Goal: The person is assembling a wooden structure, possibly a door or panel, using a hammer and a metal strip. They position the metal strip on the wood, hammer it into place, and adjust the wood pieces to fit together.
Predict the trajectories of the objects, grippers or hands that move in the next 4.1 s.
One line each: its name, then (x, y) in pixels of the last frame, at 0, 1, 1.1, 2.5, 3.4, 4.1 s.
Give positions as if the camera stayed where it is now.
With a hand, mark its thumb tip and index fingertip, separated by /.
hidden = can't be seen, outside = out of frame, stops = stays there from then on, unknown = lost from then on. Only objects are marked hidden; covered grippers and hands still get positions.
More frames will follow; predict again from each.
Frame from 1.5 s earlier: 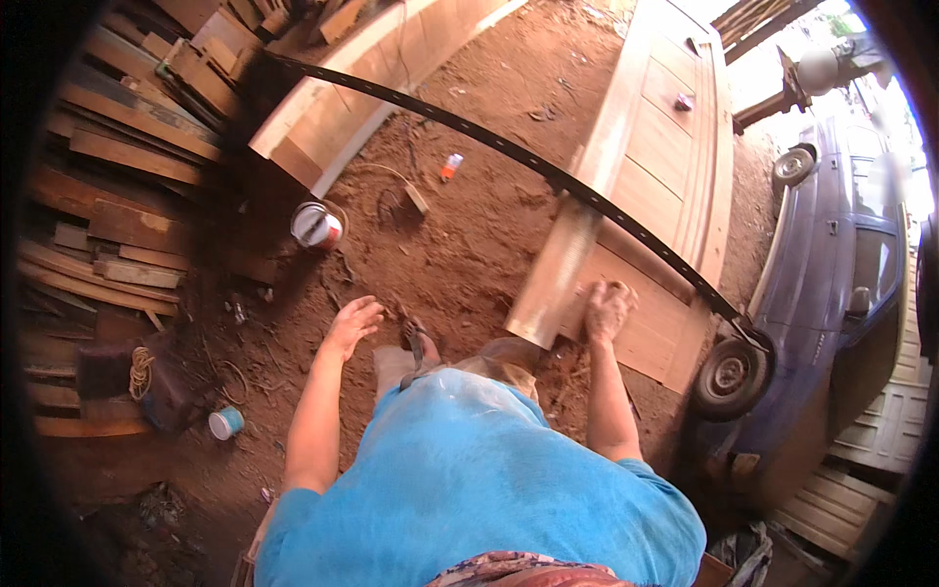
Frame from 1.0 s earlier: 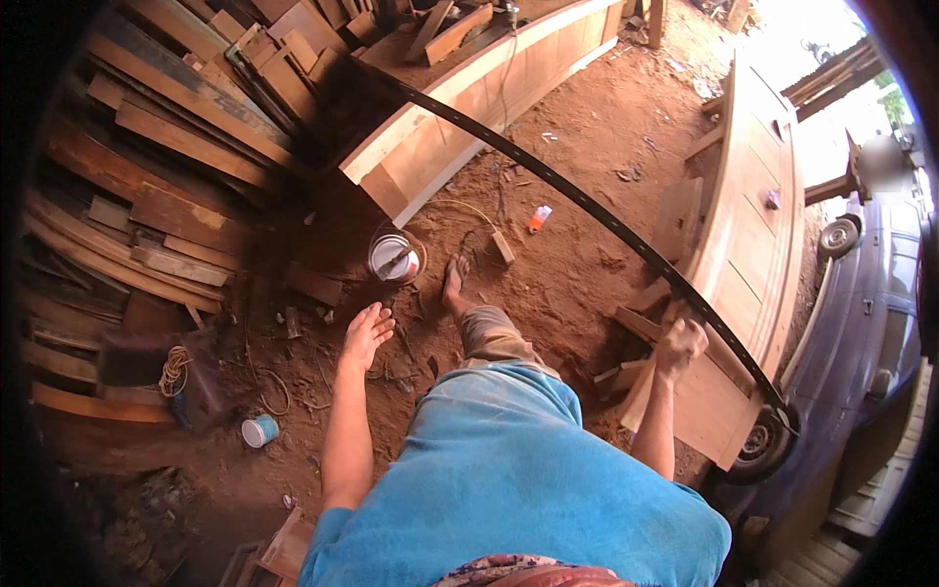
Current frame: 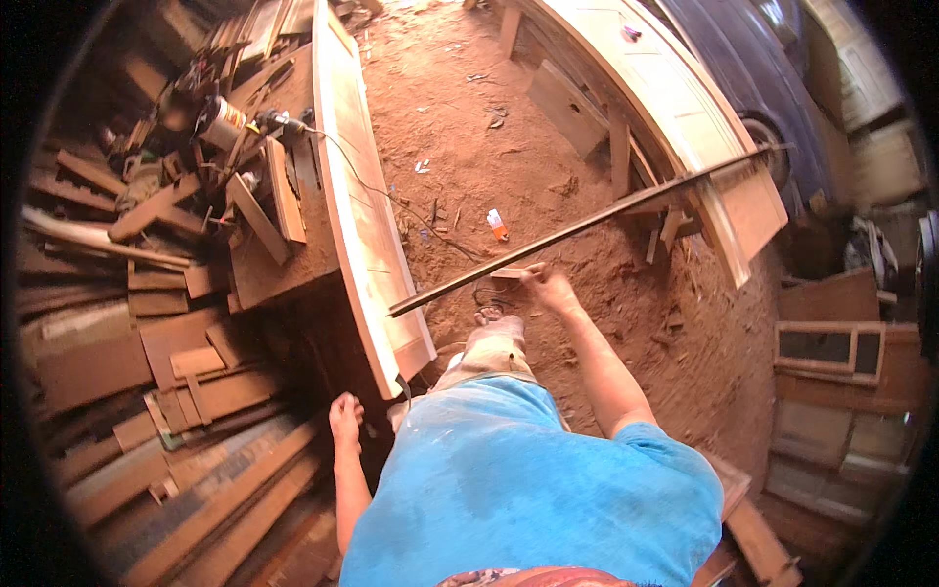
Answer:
long metal bar clamp: (609, 216) (600, 210) (600, 210) outside stops
left hand: (350, 397)/(351, 395) (318, 262)/(316, 266) (316, 266)/(314, 270) (291, 120)/(294, 121) outside outside
right hand: (522, 276)/(528, 273) (596, 224)/(582, 228) (596, 224)/(583, 227) (519, 122)/(536, 118) (537, 86)/(535, 90) (503, 49)/(500, 59)

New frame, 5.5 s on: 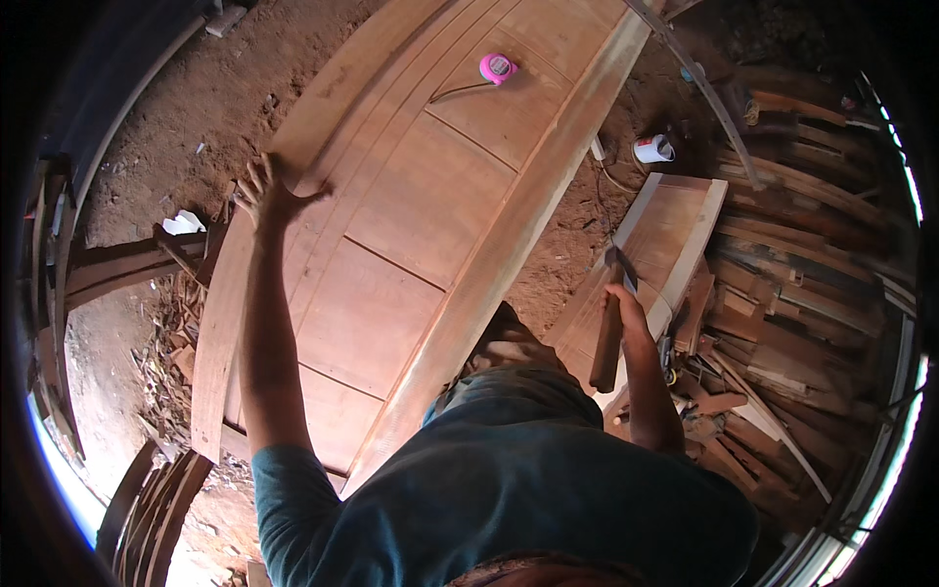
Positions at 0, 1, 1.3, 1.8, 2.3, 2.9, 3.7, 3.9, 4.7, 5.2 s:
wooden-handled axe hammer: (612, 308) (607, 271) (659, 282) (663, 272) (619, 223) (639, 164) (665, 129) (630, 131) (631, 164) (642, 153)
left hand: (332, 198)/(268, 152) (317, 198)/(258, 152) (322, 196)/(261, 151) (315, 200)/(255, 153) (305, 203)/(253, 160) (362, 75)/(327, 66) (353, 86)/(316, 78) (358, 80)/(319, 73) (365, 65)/(333, 56) (387, 363)/(371, 397)
right hand: (608, 285)/(603, 291) (604, 252)/(601, 258) (645, 269)/(639, 266) (667, 251)/(661, 251) (613, 205)/(612, 216) (635, 153)/(634, 159) (653, 124)/(652, 130) (629, 128)/(632, 135) (621, 157)/(626, 166) (636, 170)/(637, 157)

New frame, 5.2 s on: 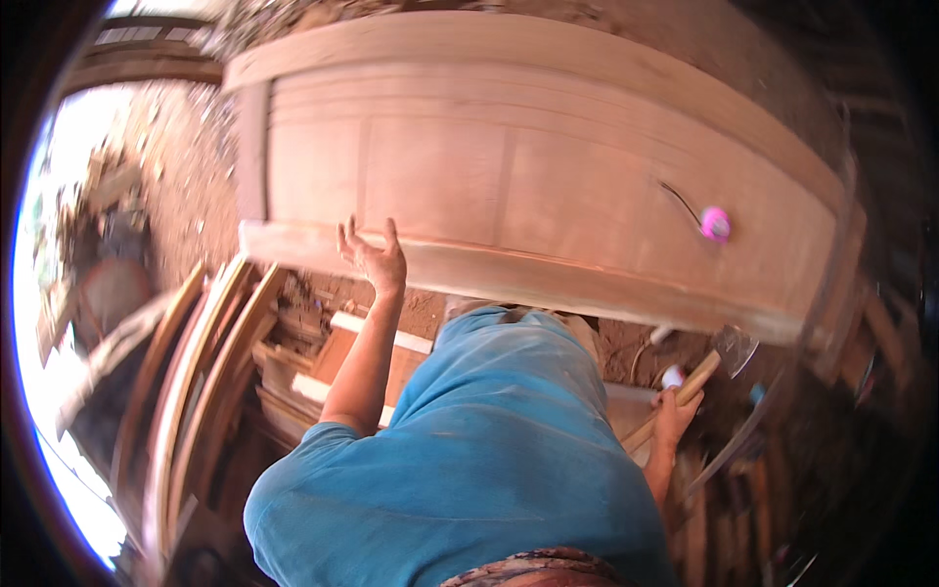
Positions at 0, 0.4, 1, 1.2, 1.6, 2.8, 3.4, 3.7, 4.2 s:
wooden-handled axe hammer: (693, 384) (511, 271) (434, 313) (432, 313) (427, 253) outside (335, 5) (365, 38) (500, 256)
left hand: (395, 222)/(354, 220) (333, 239)/(345, 236) (336, 237)/(356, 234) (339, 237)/(359, 238) (308, 265)/(326, 274) (243, 263)/(269, 225) (238, 254)/(259, 243) (260, 230)/(255, 228) (288, 231)/(272, 225)
right hand: (670, 382)/(682, 378) (515, 309)/(518, 275) (441, 336)/(441, 310) (438, 340)/(438, 307) (414, 296)/(424, 272) outside (322, 25)/(328, 18) (348, 73)/(359, 62) (486, 291)/(507, 274)

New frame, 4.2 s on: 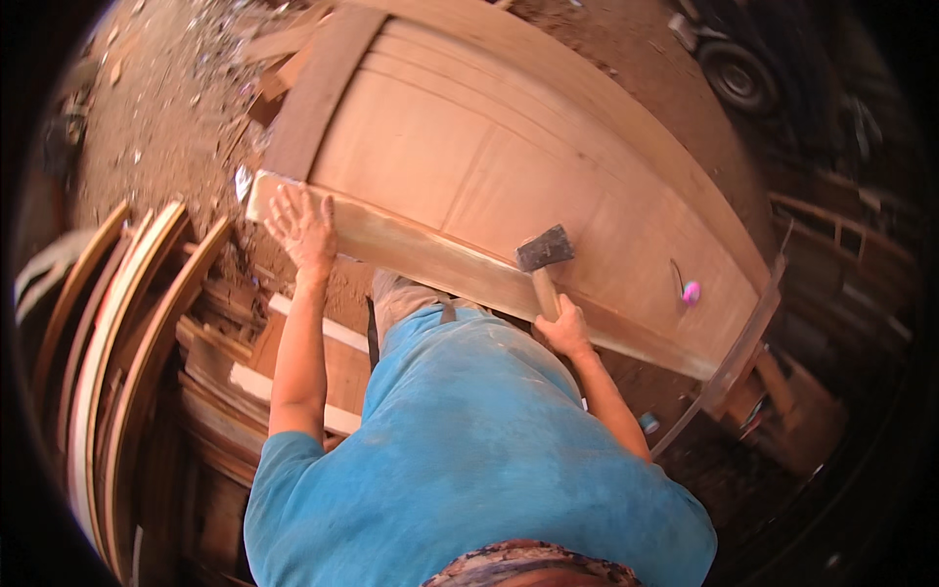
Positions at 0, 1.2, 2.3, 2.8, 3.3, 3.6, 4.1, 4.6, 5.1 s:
wooden-handled axe hammer: (546, 286) (570, 395) (661, 337) (668, 338) (667, 341) (667, 343) (722, 356) (724, 376) (745, 399)
pink tape measure: (690, 292) (690, 292) (665, 279) (673, 289) stops
left hand: (327, 200)/(300, 184) (622, 293)/(607, 283) (663, 283)/(674, 262) (679, 319)/(689, 300) (672, 346)/(683, 333) (674, 347)/(684, 333) (709, 362)/(716, 348) (742, 373)/(753, 368) (704, 371)/(720, 344)
right hand: (540, 316)/(555, 304) (564, 411)/(561, 410) (669, 363)/(673, 356) (729, 374)/(731, 372) (721, 372)/(727, 367) (721, 374)/(728, 368) (736, 376)/(740, 365) (730, 397)/(725, 392) (749, 390)/(747, 393)

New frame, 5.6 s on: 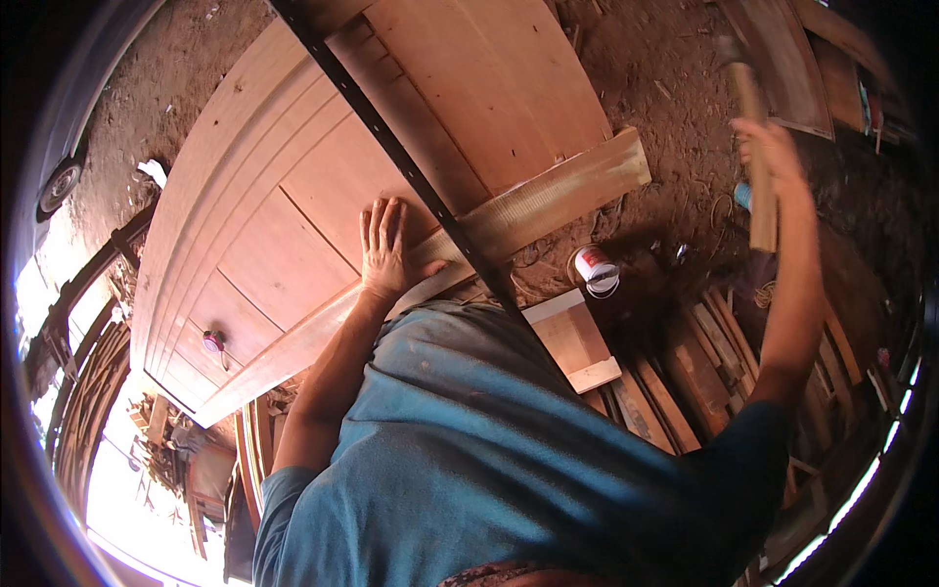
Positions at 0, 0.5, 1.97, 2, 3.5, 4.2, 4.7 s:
long metal bar clamp: (425, 191) (425, 191) (425, 191) (427, 194) (400, 135) (316, 50) (324, 42)
wooden-handled axe hammer: (756, 139) (674, 162) (629, 171) (621, 176) (552, 178) stops
left hand: (446, 265)/(401, 204) (445, 260)/(399, 200) (388, 126)/(342, 97) (388, 125)/(343, 96) (345, 102)/(331, 78) outside outside
right hand: (737, 123)/(742, 129) (662, 160)/(665, 151) (608, 192)/(619, 176) (599, 200)/(611, 181) (460, 253)/(485, 228) (349, 96)/(355, 74) (358, 92)/(372, 76)

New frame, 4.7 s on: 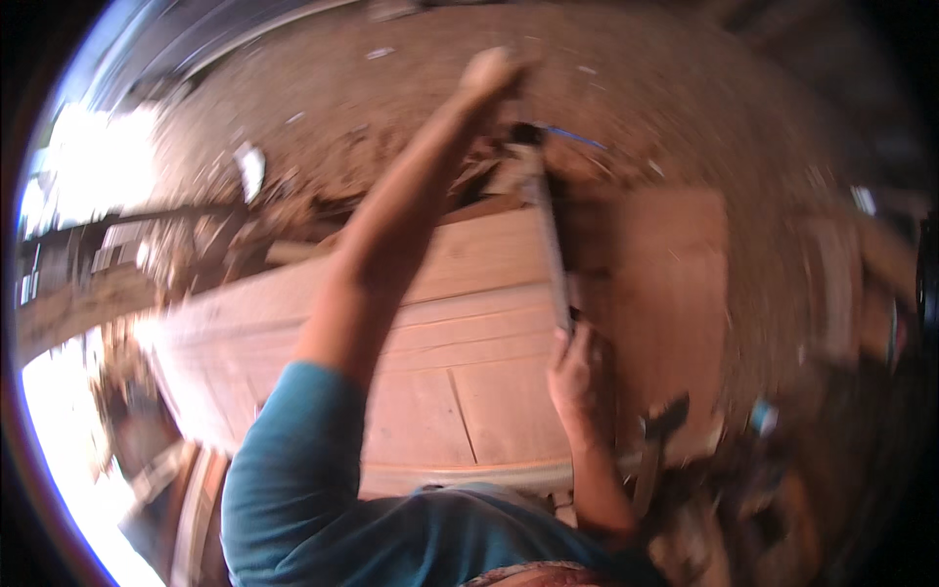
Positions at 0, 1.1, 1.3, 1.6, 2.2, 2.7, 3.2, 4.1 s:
long metal bar clamp: (555, 264) (535, 257) (529, 270) (530, 277) (524, 288) (517, 283) (503, 290) (512, 353)
left hand: (538, 57)/(511, 58) (447, 29)/(445, 38) outside outside (507, 27)/(493, 16) outside (518, 9)/(476, 26) (421, 19)/outside
right hand: (563, 333)/(577, 320) (557, 335)/(569, 317) (554, 336)/(566, 319) (552, 340)/(566, 320) (555, 337)/(568, 318) (549, 347)/(567, 317) (545, 351)/(564, 318) (582, 370)/(618, 354)

